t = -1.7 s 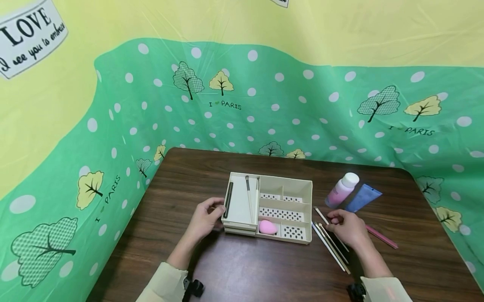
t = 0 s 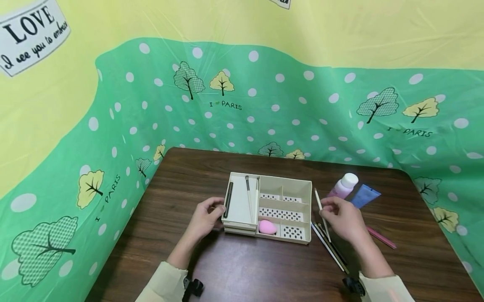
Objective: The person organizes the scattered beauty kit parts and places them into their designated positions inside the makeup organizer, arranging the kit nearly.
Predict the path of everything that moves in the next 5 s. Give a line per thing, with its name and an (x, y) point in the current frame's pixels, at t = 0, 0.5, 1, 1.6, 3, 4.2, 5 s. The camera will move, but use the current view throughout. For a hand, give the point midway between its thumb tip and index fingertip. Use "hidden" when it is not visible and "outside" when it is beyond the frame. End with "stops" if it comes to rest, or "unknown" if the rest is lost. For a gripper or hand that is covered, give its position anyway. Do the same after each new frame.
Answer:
slim cream makeup brush: (323, 215) (312, 209) (293, 203) (270, 203) (241, 202) (237, 200) (237, 200)
right hand: (330, 209) (320, 202) (300, 196) (276, 195) (249, 194) (261, 194) (306, 201)

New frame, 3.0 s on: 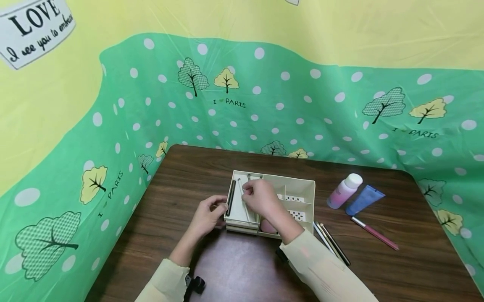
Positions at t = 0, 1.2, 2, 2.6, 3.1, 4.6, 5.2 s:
black makeup pencil: (337, 245) (337, 245) (337, 245) (337, 245) (338, 246) (331, 230) (309, 217)
right hand: (252, 193) (264, 193) (310, 201) (330, 220) (336, 232) (335, 213) (315, 202)

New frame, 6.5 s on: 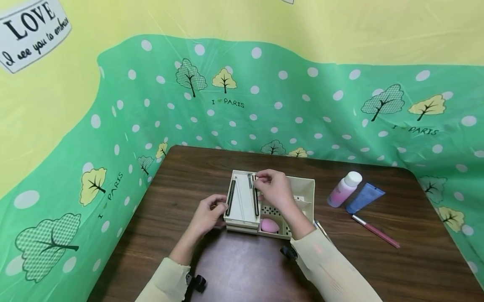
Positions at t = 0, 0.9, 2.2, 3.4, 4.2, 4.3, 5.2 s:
black makeup pencil: (256, 196) (245, 200) (241, 201) stops
right hand: (263, 180) (254, 185) (266, 193) (326, 216) (336, 232) stops

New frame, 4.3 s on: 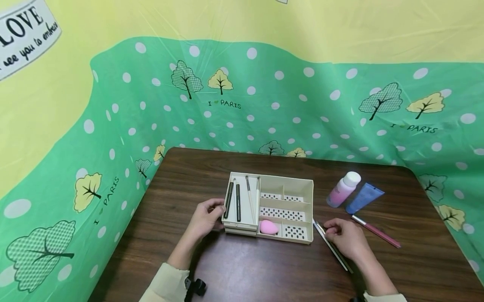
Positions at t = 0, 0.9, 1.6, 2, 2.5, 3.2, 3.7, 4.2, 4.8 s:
gold makeup brush: (334, 247) (336, 246) (336, 239) (335, 234) (321, 223) (283, 204) (262, 200) (250, 196) (246, 200)
right hand: (335, 232) (338, 233) (341, 225) (339, 218) (325, 205) (288, 190) (268, 185) (257, 182) (253, 188)

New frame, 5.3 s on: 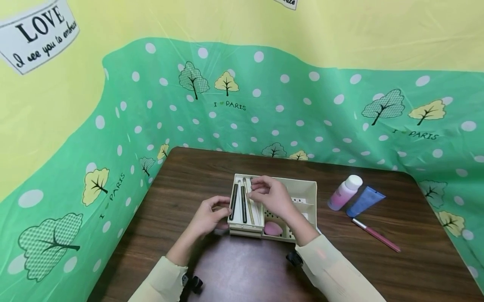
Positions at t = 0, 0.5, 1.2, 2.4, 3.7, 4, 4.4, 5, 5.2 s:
white makeup brush with pale bristles: (332, 246) (332, 246) (332, 246) (337, 248) (335, 229) (321, 221) (299, 213) (272, 205) (265, 203)
right hand: (258, 189) (274, 192) (322, 203) (331, 236) (337, 217) (324, 209) (302, 200) (275, 193) (268, 193)

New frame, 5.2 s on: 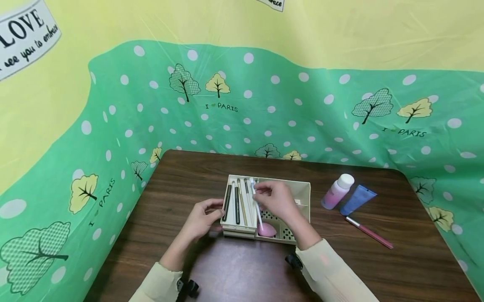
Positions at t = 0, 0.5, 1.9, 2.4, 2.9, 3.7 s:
white makeup brush with pale bristles: (257, 205) (248, 201) stops
right hand: (261, 194) (252, 190) (253, 196) (269, 202) (293, 204) (332, 214)

